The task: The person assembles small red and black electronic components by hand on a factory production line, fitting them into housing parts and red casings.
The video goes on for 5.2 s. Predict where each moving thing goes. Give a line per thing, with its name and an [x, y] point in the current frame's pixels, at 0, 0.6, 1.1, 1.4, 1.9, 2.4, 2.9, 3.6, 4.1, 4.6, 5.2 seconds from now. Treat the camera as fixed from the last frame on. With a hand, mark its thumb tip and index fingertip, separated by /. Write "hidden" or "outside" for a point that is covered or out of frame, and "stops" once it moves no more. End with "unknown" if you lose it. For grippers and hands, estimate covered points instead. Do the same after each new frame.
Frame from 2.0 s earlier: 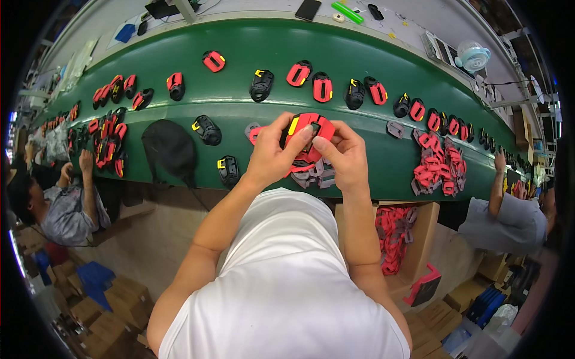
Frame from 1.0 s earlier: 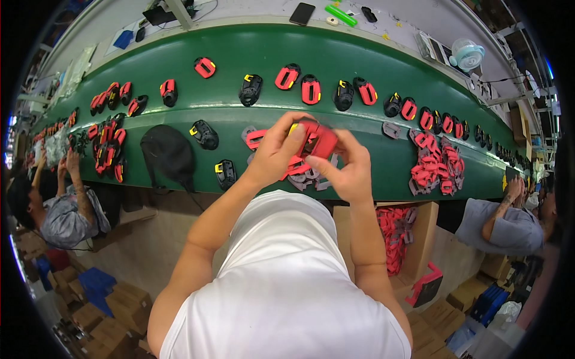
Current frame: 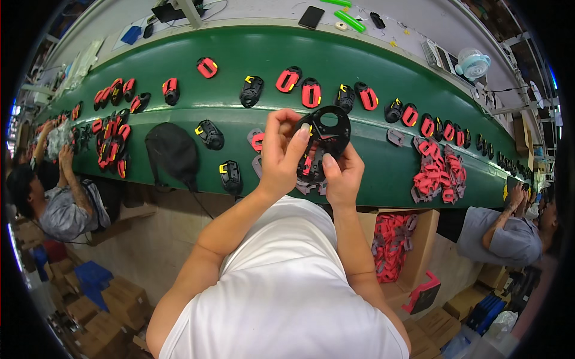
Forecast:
black housing with red cover: [322, 142] [332, 137] [225, 73] [221, 82] [216, 96] stops
red slotted cover: hidden hidden [339, 139] [339, 139] [336, 124] [353, 133] [367, 142] [367, 141] [366, 140] [362, 143] [361, 140]
left hand: [308, 131]/[300, 116] [318, 132]/[310, 116] [239, 77]/[223, 72] [252, 85]/[244, 79] [328, 113]/[324, 108] [356, 120]/[351, 129] [362, 124]/[362, 137] [364, 125]/[357, 137] [363, 128]/[361, 142] [360, 134]/[357, 145] [360, 132]/[355, 143]
right hand: [327, 156]/[328, 140] [329, 143]/[330, 133] [341, 153]/[348, 142] [349, 150]/[355, 142] [337, 127]/[340, 117] [357, 127]/[355, 130] [371, 135]/[372, 138] [371, 127]/[370, 138] [380, 131]/[370, 141] [374, 135]/[365, 146] [371, 130]/[363, 143]

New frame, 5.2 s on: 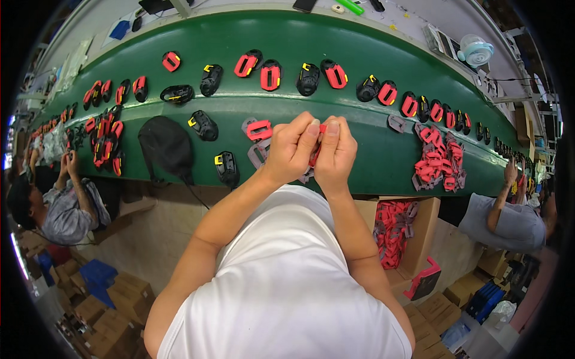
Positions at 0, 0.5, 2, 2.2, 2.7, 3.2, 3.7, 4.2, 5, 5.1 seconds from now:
black housing with yellow clip: [211, 80] [211, 80] [211, 80] [211, 80] [211, 80] [211, 80] [180, 57] [288, 82] [330, 127] [330, 135]
red slotted cover: [321, 135] [210, 79] [260, 107] [259, 107] [270, 108] [265, 79] [277, 70] [313, 113] [327, 131] [328, 135]
left hand: [318, 125]/[315, 139] [215, 74]/[219, 93] [256, 99]/[260, 118] [256, 99]/[260, 118] [268, 100]/[270, 119] [257, 74]/[263, 79] [194, 60]/[176, 59] [282, 87]/[291, 85] [325, 135]/[321, 124] [328, 140]/[322, 128]
right hand: [333, 122]/[326, 137] [228, 68]/[228, 88] [276, 96]/[270, 112] [275, 96]/[271, 113] [283, 99]/[279, 113] [282, 87]/[282, 90] [295, 81]/[296, 78] [324, 113]/[323, 113] [338, 135]/[333, 121] [338, 139]/[332, 128]

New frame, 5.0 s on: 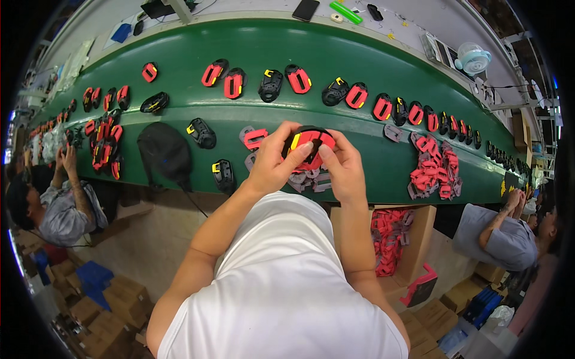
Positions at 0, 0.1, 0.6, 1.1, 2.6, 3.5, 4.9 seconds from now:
black housing with yellow clip: [307, 144] [308, 150] [312, 154] [300, 130] [303, 140] [164, 89] [164, 89]
red slotted cover: [313, 143] [313, 147] [320, 150] [296, 148] [296, 160] [160, 92] [160, 92]
red slotted cover: hidden hidden hidden hidden hidden [326, 139] [309, 141]
left hand: [311, 147]/[307, 136] [312, 152]/[307, 140] [320, 156]/[312, 137] [299, 122]/[311, 122] [277, 116]/[291, 120] [229, 73]/[223, 70] [302, 117]/[301, 126]
right hand: [323, 147]/[319, 133] [323, 151]/[318, 140] [320, 169]/[324, 147] [319, 170]/[321, 146] [302, 144]/[313, 123] [327, 142]/[338, 133] [316, 124]/[312, 131]

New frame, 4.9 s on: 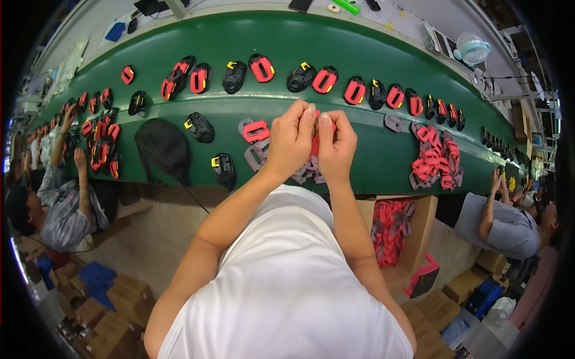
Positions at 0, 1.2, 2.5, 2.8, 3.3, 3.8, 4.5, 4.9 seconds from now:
black housing with yellow clip: [234, 77] [234, 77] [208, 48] [205, 56] [280, 97] [287, 103] [302, 132] [304, 146]
red slotted cover: [319, 133] [317, 145] [262, 43] [259, 57] [296, 98] [318, 123] [306, 133] [307, 144]
left hand: [312, 109]/[311, 118] [315, 130]/[315, 140] [219, 29]/[209, 29] [211, 52]/[193, 44] [271, 72]/[273, 68] [281, 102]/[290, 93] [305, 133]/[304, 127] [307, 147]/[300, 137]
right hand: [325, 116]/[321, 123] [325, 142]/[321, 147] [276, 30]/[271, 41] [273, 44]/[270, 55] [314, 86]/[313, 82] [333, 112]/[334, 103] [317, 125]/[315, 116] [317, 146]/[312, 135]

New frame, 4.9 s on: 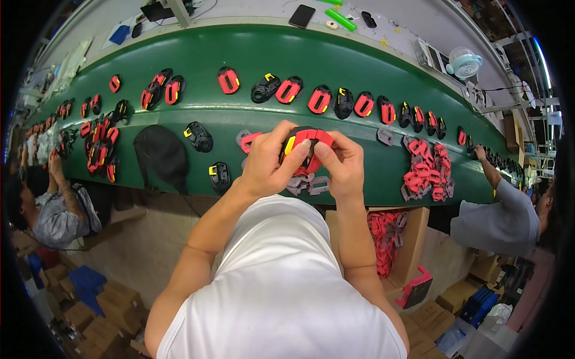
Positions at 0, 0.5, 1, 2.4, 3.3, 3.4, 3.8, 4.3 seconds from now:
black housing with yellow clip: [307, 148] [316, 140] [322, 132] [289, 100] [170, 82] stops
red slotted cover: [312, 145] [326, 159] [327, 127] [284, 111] hidden hidden hidden hidden
red slotted cover: [285, 147] [285, 147] hidden hidden [286, 142] [290, 141] [300, 150] [302, 148]
left hand: [312, 147]/[306, 139] [301, 122]/[315, 110] [319, 126]/[318, 116] [276, 75]/[275, 76] [292, 123]/[287, 121] [292, 124]/[288, 124] [297, 118]/[295, 131] [302, 124]/[302, 142]
right hand: [321, 147]/[315, 138] [328, 170]/[327, 153] [338, 141]/[336, 124] [306, 91]/[305, 90] [293, 132]/[301, 126] [292, 135]/[298, 128] [299, 121]/[300, 126] [308, 133]/[310, 144]

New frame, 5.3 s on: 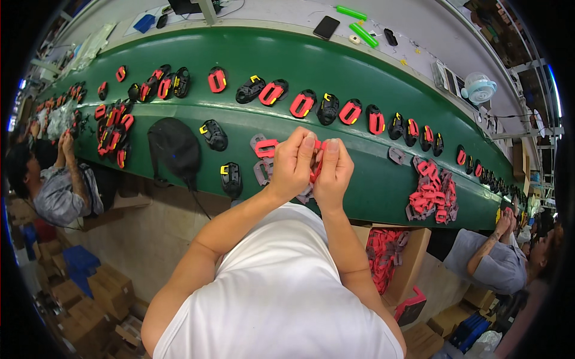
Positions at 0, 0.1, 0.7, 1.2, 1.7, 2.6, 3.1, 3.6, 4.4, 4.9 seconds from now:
black housing with yellow clip: [250, 89] [250, 89] [250, 89] [250, 89] [239, 72] [312, 136] [329, 143] [337, 137] [317, 135] [318, 142]
red slotted cover: [319, 153] [320, 153] [321, 147] [309, 126] [304, 121] [323, 135] [339, 141] hidden hidden hidden
left hand: [314, 138]/[317, 148] [315, 136]/[318, 148] [319, 141]/[317, 148] [307, 115]/[309, 129] [242, 70]/[224, 61] [318, 131]/[316, 127] [335, 139]/[329, 136] [339, 129]/[345, 132] [300, 111]/[306, 111] [309, 120]/[314, 123]
right hand: [334, 140]/[324, 159] [335, 143]/[326, 161] [326, 137]/[320, 154] [319, 124]/[317, 140] [314, 113]/[311, 120] [327, 133]/[326, 125] [336, 154]/[341, 135] [368, 166]/[384, 140] [329, 145]/[340, 132] [327, 150]/[335, 142]

